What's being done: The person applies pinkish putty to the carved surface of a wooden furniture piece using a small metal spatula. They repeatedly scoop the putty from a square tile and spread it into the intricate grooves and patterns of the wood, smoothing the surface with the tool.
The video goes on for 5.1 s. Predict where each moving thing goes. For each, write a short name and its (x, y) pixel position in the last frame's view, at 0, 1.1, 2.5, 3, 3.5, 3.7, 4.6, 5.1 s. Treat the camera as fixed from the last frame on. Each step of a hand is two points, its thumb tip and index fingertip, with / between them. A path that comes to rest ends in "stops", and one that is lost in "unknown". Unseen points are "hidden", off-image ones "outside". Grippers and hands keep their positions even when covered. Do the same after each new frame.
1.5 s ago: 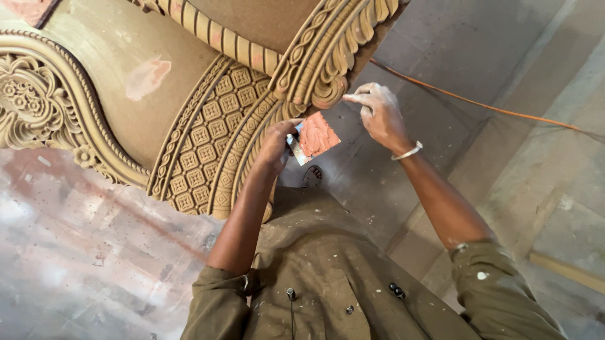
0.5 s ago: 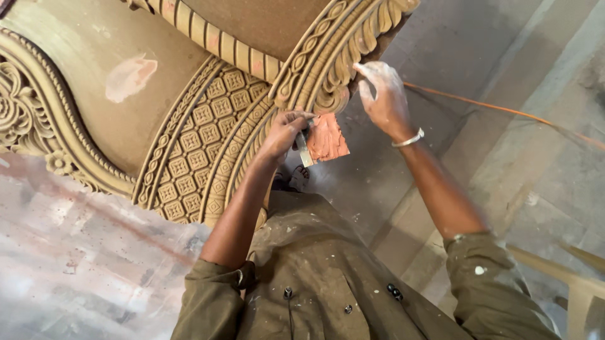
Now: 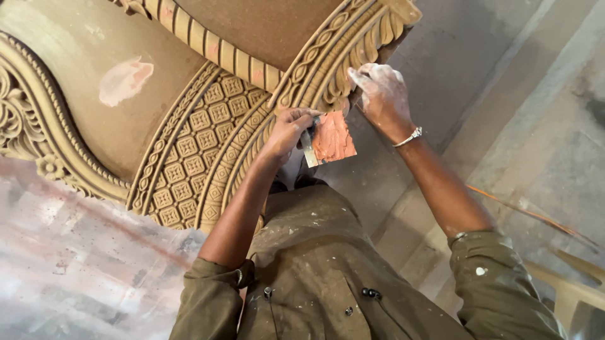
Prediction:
small metal putty spatula: (328, 139) (352, 124) (354, 118) (357, 115) (364, 99) (357, 93) (347, 37) (353, 17)
left hand: (311, 119)/(321, 119) (334, 102)/(344, 98) (333, 102)/(343, 100) (343, 95)/(351, 95) (343, 82)/(351, 79) (339, 72)/(347, 71) (322, 27)/(331, 21) outside
right hand: (367, 89)/(351, 73) (388, 108)/(366, 108) (389, 66)/(369, 54) (406, 126)/(378, 124) (427, 23)/(422, 8) (433, 37)/(418, 14) outside outside

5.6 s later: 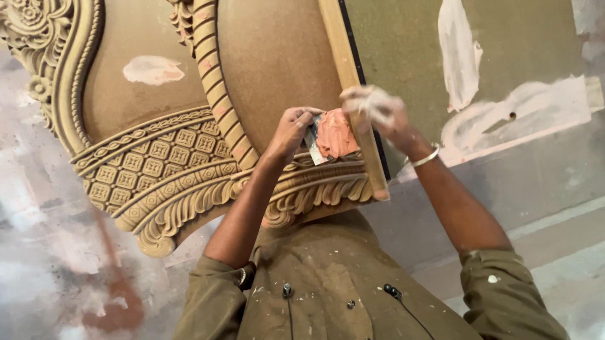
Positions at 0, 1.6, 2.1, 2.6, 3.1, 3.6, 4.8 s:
small metal putty spatula: (332, 136) (332, 42) (330, 48) (331, 48) (329, 50) (327, 66) (322, 115)
left hand: (313, 117)/(326, 119) (305, 36)/(317, 25) (306, 42)/(316, 32) (306, 43)/(316, 32) (304, 43)/(317, 32) (309, 42)/(321, 37) (296, 110)/(309, 94)

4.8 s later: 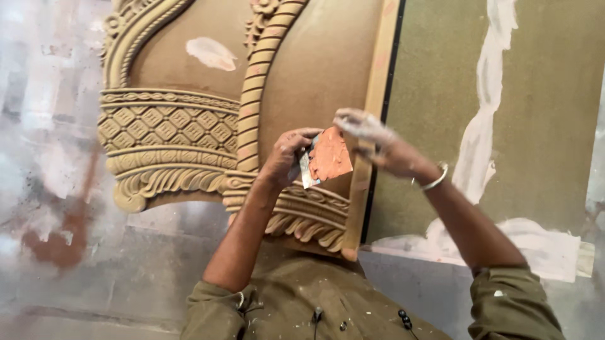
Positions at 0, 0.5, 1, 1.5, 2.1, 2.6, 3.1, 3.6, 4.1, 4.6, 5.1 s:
small metal putty spatula: (326, 158) (210, 227) (111, 240) (32, 193) outside outside outside outside outside outside outside
left hand: (306, 143)/(324, 135) (184, 209)/(202, 198) (82, 224)/(94, 215) (2, 174)/(15, 168) outside outside outside outside outside outside outside
right hand: (359, 149)/(342, 123) (212, 222)/(177, 203) (96, 243)/(55, 226) outside outside outside outside outside outside outside outside

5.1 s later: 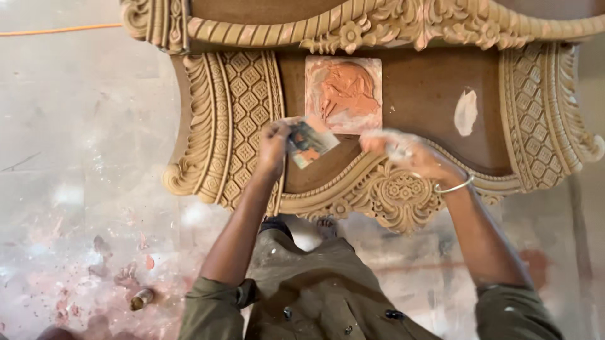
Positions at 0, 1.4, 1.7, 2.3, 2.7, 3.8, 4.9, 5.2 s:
small metal putty spatula: (311, 142) (377, 163) (374, 162) (327, 109) (351, 96) (349, 105) (323, 93) (330, 97)
left hand: (289, 126)/(300, 124) (367, 140)/(377, 141) (361, 139)/(368, 143) (318, 97)/(328, 94) (325, 122)/(328, 111) (319, 126)/(313, 109) (314, 127)/(304, 109) (313, 127)/(304, 109)
right hand: (385, 152)/(369, 133) (390, 199)/(408, 155) (403, 187)/(415, 139) (345, 138)/(351, 112) (352, 110)/(354, 94) (341, 115)/(341, 105) (326, 96)/(326, 94) (331, 105)/(333, 103)

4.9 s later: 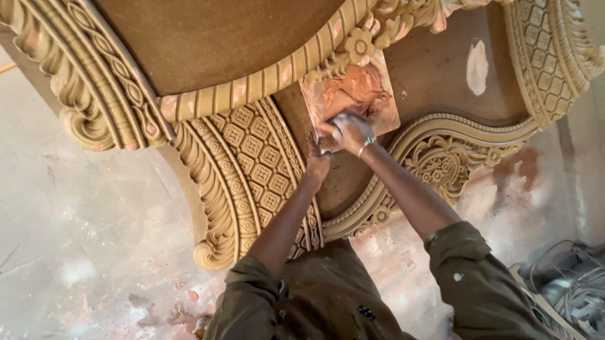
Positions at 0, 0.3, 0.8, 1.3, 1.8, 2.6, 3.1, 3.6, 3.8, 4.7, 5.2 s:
small metal putty spatula: (334, 121) (339, 119) (355, 76) (348, 98) (338, 116) (337, 126) (351, 126) (340, 119) (334, 127) (338, 123) (361, 127)
left hand: (330, 153)/(310, 135) (330, 154)/(311, 135) (336, 150)/(317, 123) (331, 144)/(317, 127) (330, 150)/(310, 133) (323, 153)/(303, 133) (324, 148)/(309, 133) (323, 160)/(308, 139) (323, 160)/(309, 139) (323, 155)/(311, 140) (323, 157)/(314, 140)
right hand: (338, 125)/(336, 120) (343, 128)/(344, 123) (350, 92)/(351, 91) (345, 109)/(344, 102) (336, 122)/(335, 119) (339, 134)/(335, 126) (354, 125)/(353, 114) (339, 134)/(335, 127) (337, 133)/(335, 126) (338, 132)/(335, 125) (355, 137)/(351, 129)

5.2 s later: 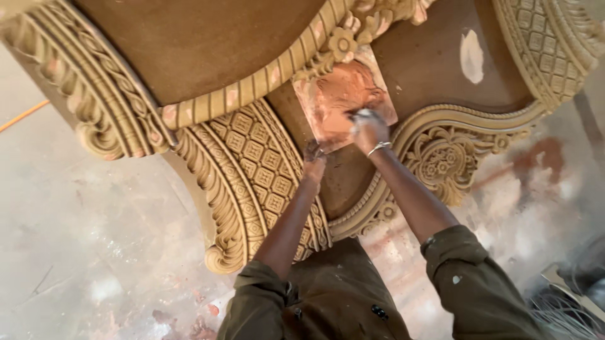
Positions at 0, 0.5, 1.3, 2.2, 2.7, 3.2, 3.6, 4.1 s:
small metal putty spatula: (357, 115) (338, 119) (352, 132) (376, 296) (255, 326) (210, 322) (193, 297) (193, 306)
left hand: (324, 151)/(314, 135) (322, 150)/(315, 136) (349, 171)/(339, 155) outside outside (189, 329)/(192, 305) (176, 309)/(178, 288) (179, 318)/(181, 297)
right hand: (352, 126)/(348, 119) (336, 127)/(337, 120) (366, 132)/(361, 128) (405, 299)/(390, 280) outside/(283, 326) outside (227, 294)/(221, 288) (220, 272)/(203, 267)

